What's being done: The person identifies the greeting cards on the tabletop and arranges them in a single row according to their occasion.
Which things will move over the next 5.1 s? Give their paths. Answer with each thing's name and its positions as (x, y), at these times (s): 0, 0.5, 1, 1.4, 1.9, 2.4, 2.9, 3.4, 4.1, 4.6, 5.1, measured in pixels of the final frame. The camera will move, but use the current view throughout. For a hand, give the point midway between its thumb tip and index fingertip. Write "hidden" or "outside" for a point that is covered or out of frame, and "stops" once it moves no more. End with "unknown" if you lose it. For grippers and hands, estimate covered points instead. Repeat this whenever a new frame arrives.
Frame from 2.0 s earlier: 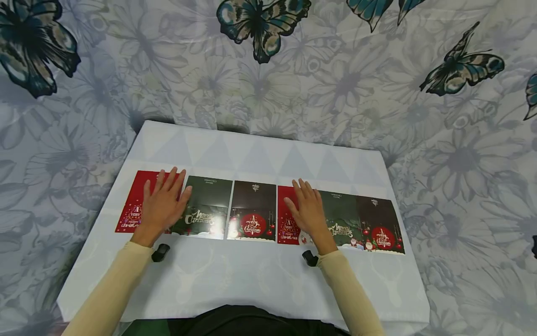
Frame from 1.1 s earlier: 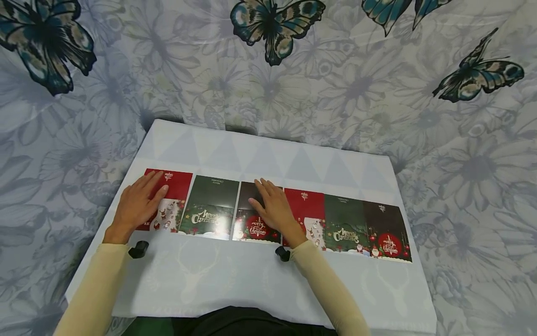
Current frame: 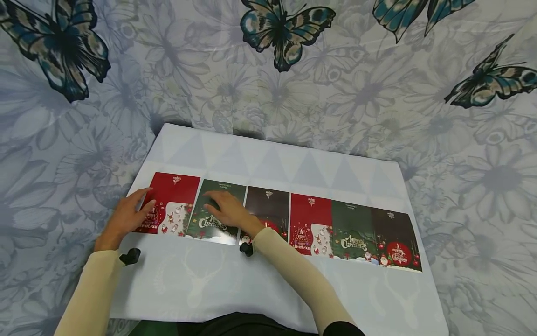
red Christmas card: (169, 203) (169, 203) (169, 203) (167, 203) (165, 199) (167, 197) (174, 192) (186, 182) (209, 169) (219, 163) (226, 159)
left hand: (149, 196) (149, 200) (147, 202) (145, 202) (142, 198) (143, 195) (150, 191) (163, 181) (182, 170) (193, 164) (202, 162)
right hand: (202, 202) (187, 211) (186, 212) (186, 212) (188, 205) (189, 197) (193, 194) (207, 183) (229, 173) (237, 171) (242, 170)

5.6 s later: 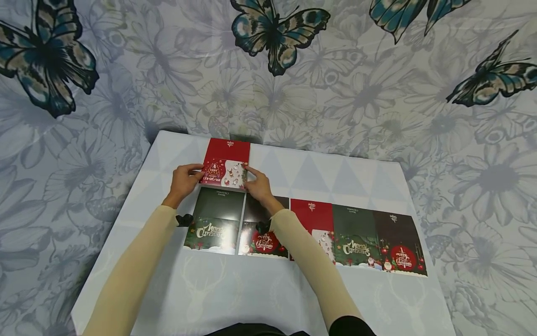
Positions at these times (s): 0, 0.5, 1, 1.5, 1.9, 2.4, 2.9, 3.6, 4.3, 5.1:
left hand: (201, 168) (203, 169) (203, 169) (201, 168) (207, 168) (224, 174) (238, 180) (264, 206) (282, 226) (288, 234)
right hand: (244, 175) (245, 176) (245, 178) (246, 178) (251, 179) (268, 182) (283, 192) (306, 211) (322, 221) (328, 224)

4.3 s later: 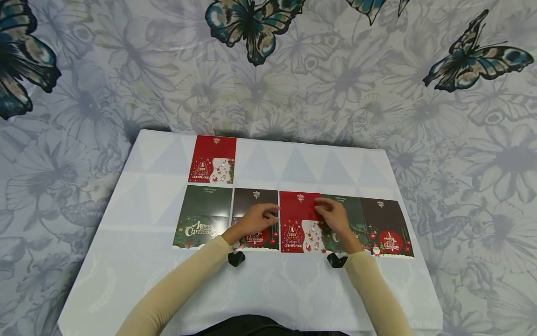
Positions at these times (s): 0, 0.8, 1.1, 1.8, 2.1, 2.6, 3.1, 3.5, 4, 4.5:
red Christmas card: (301, 221) (301, 221) (301, 221) (303, 224) (304, 225) (303, 226) (300, 223) (295, 218) (282, 207) (268, 196)
left hand: (279, 215) (286, 221) (286, 221) (285, 222) (284, 222) (282, 220) (279, 216) (276, 210) (264, 199) (251, 188)
right hand: (316, 205) (322, 207) (322, 207) (321, 208) (320, 209) (320, 208) (320, 206) (315, 202) (305, 199) (293, 192)

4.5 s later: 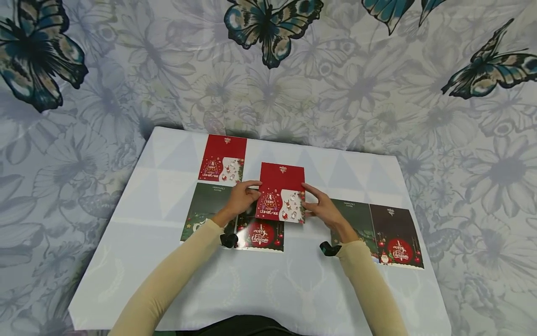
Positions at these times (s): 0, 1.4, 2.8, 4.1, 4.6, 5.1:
red Christmas card: (281, 191) (269, 170) (264, 161) stops
left hand: (260, 188) (247, 176) (244, 172) (245, 172) (243, 172) (231, 178)
right hand: (302, 194) (287, 177) (282, 173) (283, 176) (285, 177) (280, 183)

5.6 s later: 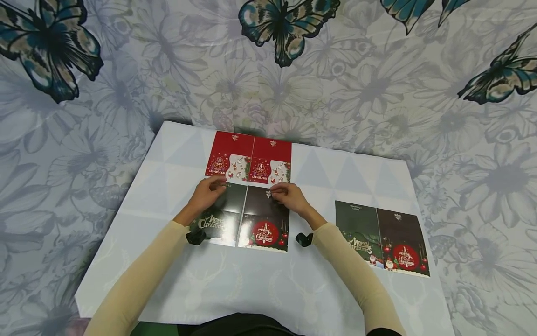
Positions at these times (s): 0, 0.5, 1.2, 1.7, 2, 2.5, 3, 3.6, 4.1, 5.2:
green Christmas card: (218, 211) (218, 211) (218, 211) (218, 211) (218, 211) (215, 211) (218, 207) (224, 203) (238, 194) (266, 180)
left hand: (224, 184) (206, 188) (196, 194) (195, 196) (196, 197) (196, 197) (195, 194) (202, 190) (214, 185) (243, 176)
right hand: (271, 192) (261, 200) (249, 205) (244, 206) (244, 205) (243, 207) (244, 202) (248, 199) (258, 189) (286, 179)

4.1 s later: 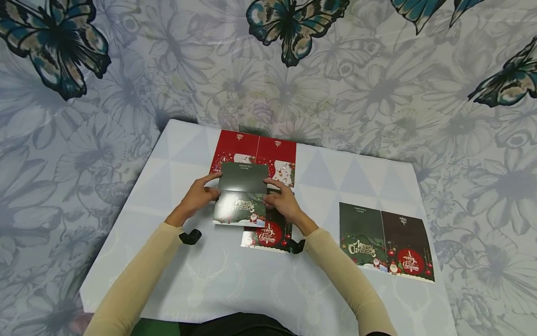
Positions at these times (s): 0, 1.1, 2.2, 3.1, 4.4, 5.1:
green Christmas card: (242, 193) (271, 180) (295, 169) (309, 167) (317, 166) (317, 166)
left hand: (218, 184) (248, 175) (274, 171) (290, 173) (293, 172) (295, 173)
right hand: (263, 189) (291, 180) (316, 174) (329, 172) (336, 171) (340, 172)

